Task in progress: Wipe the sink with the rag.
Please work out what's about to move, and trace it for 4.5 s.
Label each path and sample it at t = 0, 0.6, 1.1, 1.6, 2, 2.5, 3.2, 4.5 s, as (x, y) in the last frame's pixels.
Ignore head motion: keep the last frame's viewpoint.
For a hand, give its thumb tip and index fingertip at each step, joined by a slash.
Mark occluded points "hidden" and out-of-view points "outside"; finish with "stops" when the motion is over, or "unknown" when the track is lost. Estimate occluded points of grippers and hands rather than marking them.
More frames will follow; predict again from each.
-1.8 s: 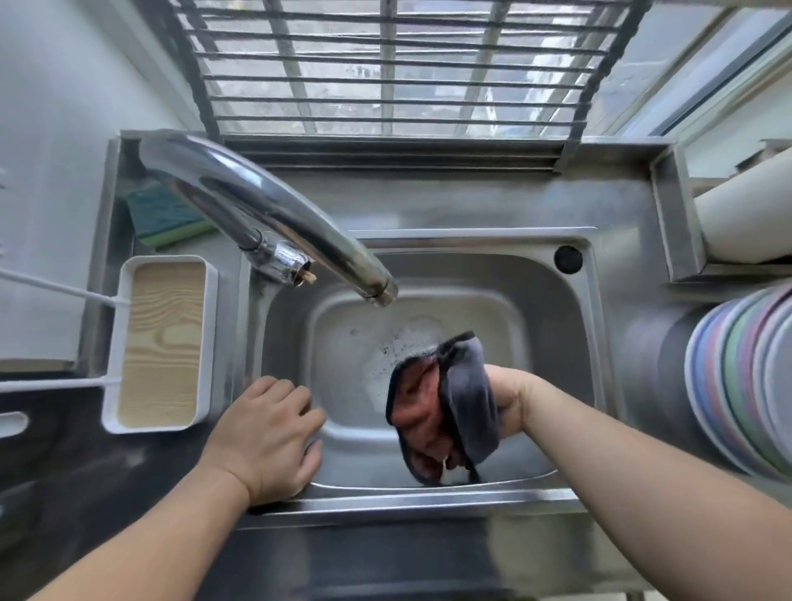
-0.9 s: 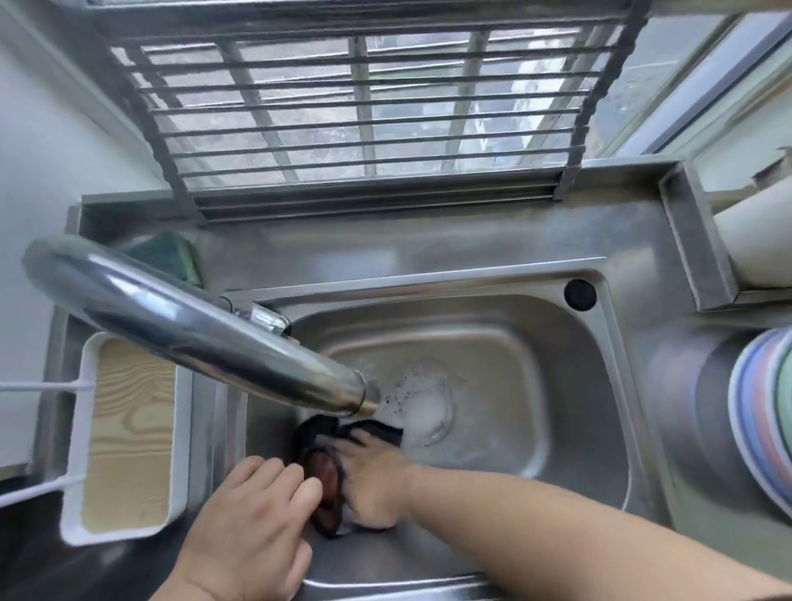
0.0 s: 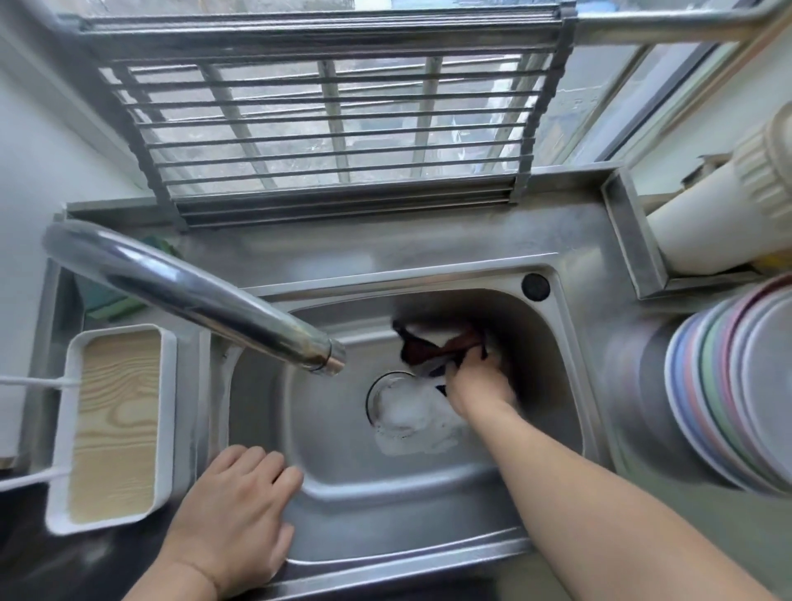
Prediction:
dark grey and red rag: (448, 351) (386, 454) (487, 376) (452, 331) (443, 370) (438, 361) (402, 461) (478, 381)
right hand: (455, 363)/(478, 354) (388, 441)/(391, 456) (464, 343)/(447, 366) (454, 345)/(447, 340) (476, 396)/(471, 403) (451, 357)/(450, 352) (399, 448)/(395, 454) (484, 387)/(486, 365)

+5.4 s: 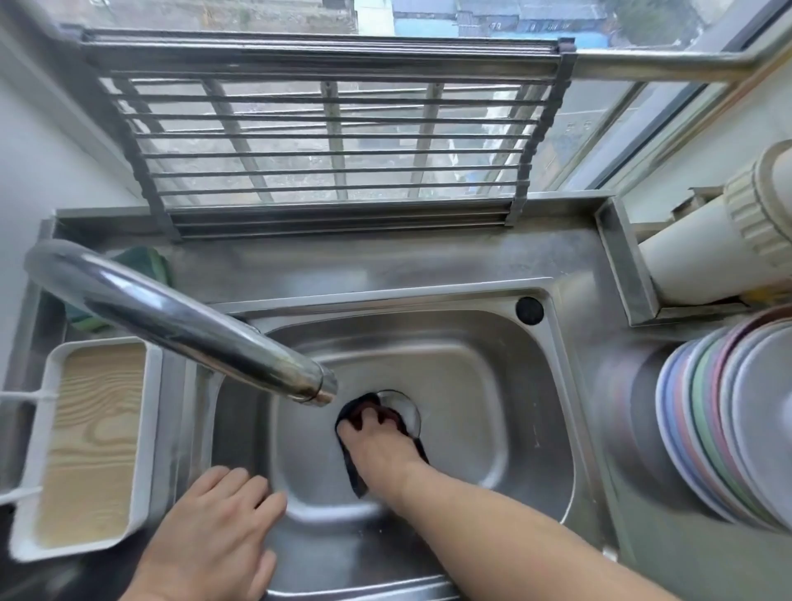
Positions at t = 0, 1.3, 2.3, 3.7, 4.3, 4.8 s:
dark grey and red rag: (365, 427) (345, 532) (353, 520) (358, 347) (462, 397) (449, 499)
right hand: (371, 466)/(350, 425) (350, 527)/(351, 536) (391, 513)/(377, 527) (352, 360)/(380, 354) (459, 386)/(457, 392) (449, 476)/(442, 467)

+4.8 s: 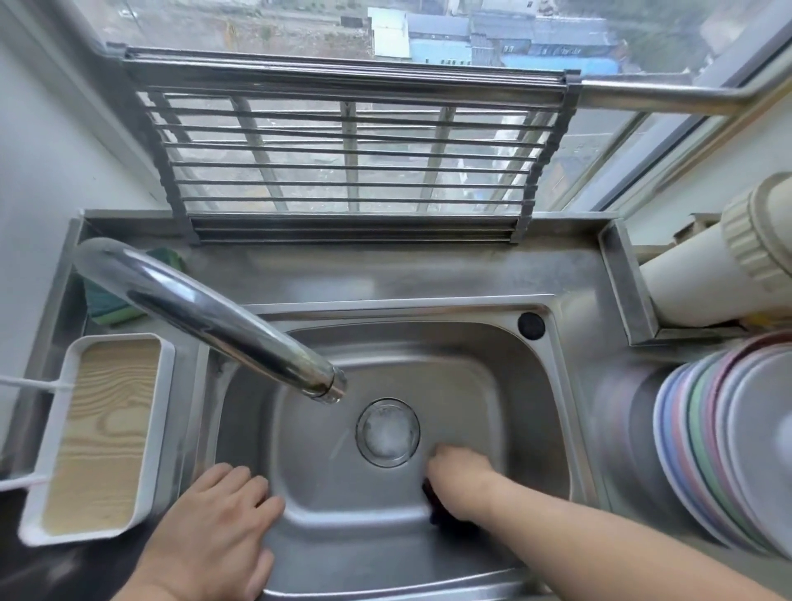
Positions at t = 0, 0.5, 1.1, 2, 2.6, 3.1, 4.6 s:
dark grey and red rag: (445, 511) (523, 417) (297, 530) (297, 525) (291, 529) (494, 528) (394, 534)
left hand: (243, 571)/(243, 542) (244, 569)/(241, 546) (245, 561)/(244, 539) (243, 567)/(241, 541) (251, 556)/(258, 520) (247, 564)/(247, 527) (250, 557)/(250, 525)
right hand: (447, 487)/(440, 478) (481, 439)/(479, 422) (280, 515)/(274, 508) (304, 513)/(289, 511) (297, 521)/(288, 530) (475, 516)/(485, 517) (382, 529)/(394, 543)

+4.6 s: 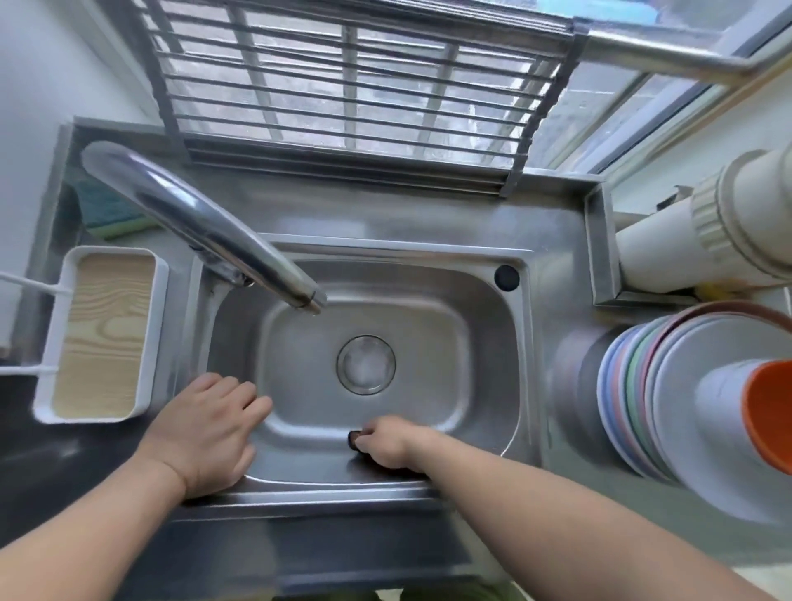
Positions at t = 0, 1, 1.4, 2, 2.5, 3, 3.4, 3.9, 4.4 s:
dark grey and red rag: (364, 446) (479, 543) (513, 458) (492, 488) (643, 435) (468, 414) (476, 445) (601, 518) (526, 387)
left hand: (237, 450)/(237, 425) (449, 472)/(481, 458) (564, 331)/(630, 369) unknown
right hand: (354, 441)/(363, 454) (463, 448)/(411, 419) (745, 361)/(450, 338) (618, 384)/(597, 422) unknown

